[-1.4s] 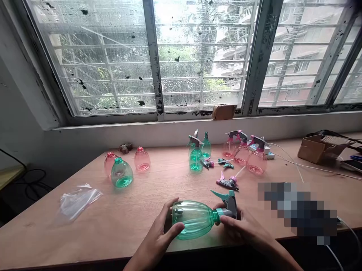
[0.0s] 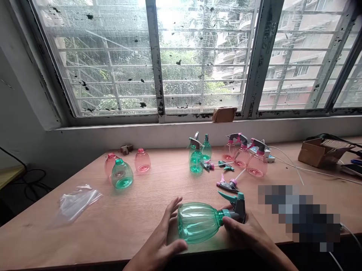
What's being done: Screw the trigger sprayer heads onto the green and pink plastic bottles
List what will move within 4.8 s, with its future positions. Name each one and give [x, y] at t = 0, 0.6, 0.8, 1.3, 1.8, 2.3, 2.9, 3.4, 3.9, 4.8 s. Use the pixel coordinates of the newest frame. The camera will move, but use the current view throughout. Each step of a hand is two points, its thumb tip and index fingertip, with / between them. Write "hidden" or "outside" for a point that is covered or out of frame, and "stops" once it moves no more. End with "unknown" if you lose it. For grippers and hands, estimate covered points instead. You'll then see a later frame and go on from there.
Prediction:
left hand: [187, 241]/[180, 198] [181, 226]/[180, 201] [189, 239]/[185, 204] [188, 239]/[181, 200] [186, 234]/[179, 199] [182, 224]/[182, 202] [182, 226]/[182, 202] [173, 212]/[181, 201] [183, 234]/[181, 202] [186, 257]/[182, 204]
right hand: [223, 217]/[221, 215] [223, 218]/[220, 215] [224, 216]/[222, 214] [224, 217]/[220, 213] [223, 219]/[221, 215] [224, 219]/[221, 214] [222, 220]/[219, 217] [222, 224]/[219, 218] [224, 222]/[221, 218] [225, 219]/[222, 215]

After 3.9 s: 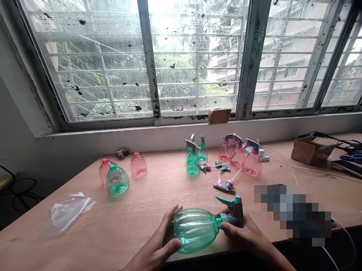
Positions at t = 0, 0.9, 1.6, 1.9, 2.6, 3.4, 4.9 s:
green translucent plastic bottle: [196, 230] [198, 229] [197, 224] [196, 225] [196, 227] [196, 221] [197, 229]
left hand: [180, 239]/[178, 206] [184, 263]/[179, 207] [179, 232]/[176, 205] [180, 236]/[179, 207] [181, 235]/[181, 210] [184, 246]/[177, 205] [181, 241]/[179, 206]

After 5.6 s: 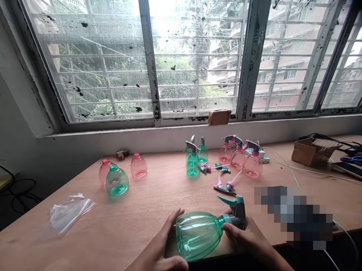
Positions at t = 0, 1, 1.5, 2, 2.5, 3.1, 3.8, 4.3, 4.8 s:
left hand: [188, 265]/[181, 210] [186, 258]/[180, 209] [181, 243]/[177, 209] [180, 240]/[178, 209] [178, 237]/[178, 208] [185, 251]/[183, 213] [185, 253]/[179, 208] [181, 240]/[180, 209] [182, 245]/[180, 209]

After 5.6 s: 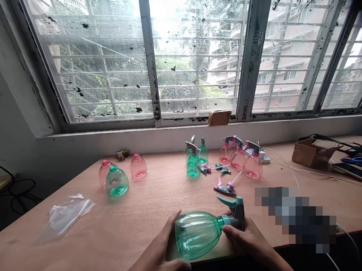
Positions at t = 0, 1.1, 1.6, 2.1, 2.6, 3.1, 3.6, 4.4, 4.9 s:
left hand: [186, 270]/[180, 211] [189, 269]/[176, 206] [180, 243]/[181, 211] [178, 240]/[182, 212] [182, 246]/[180, 210] [180, 247]/[179, 209] outside/[182, 210] [179, 242]/[184, 213] [185, 257]/[180, 209]

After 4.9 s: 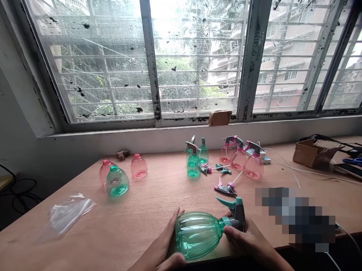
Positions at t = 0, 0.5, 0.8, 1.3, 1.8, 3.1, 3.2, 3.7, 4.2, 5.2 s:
left hand: [186, 257]/[180, 209] [189, 263]/[182, 206] [182, 244]/[182, 211] [185, 262]/[181, 211] outside/[183, 212] outside/[184, 212] outside/[185, 212] outside/[187, 214] outside/[181, 211] [187, 270]/[181, 211]

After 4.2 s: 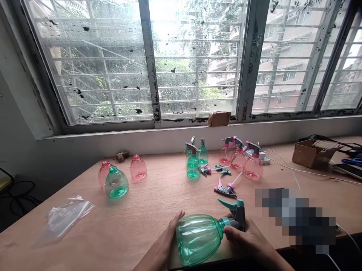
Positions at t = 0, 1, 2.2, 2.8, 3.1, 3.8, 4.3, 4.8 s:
left hand: outside/[180, 212] outside/[181, 213] [182, 245]/[183, 214] [188, 262]/[183, 214] [180, 245]/[184, 215] [180, 243]/[181, 212] [178, 245]/[177, 210] [186, 258]/[182, 213]
right hand: [224, 226]/[224, 224] [226, 226]/[225, 224] [226, 230]/[223, 220] [226, 227]/[223, 219] [225, 236]/[223, 220] [221, 236]/[222, 222] [222, 232]/[219, 217] [223, 231]/[221, 222]

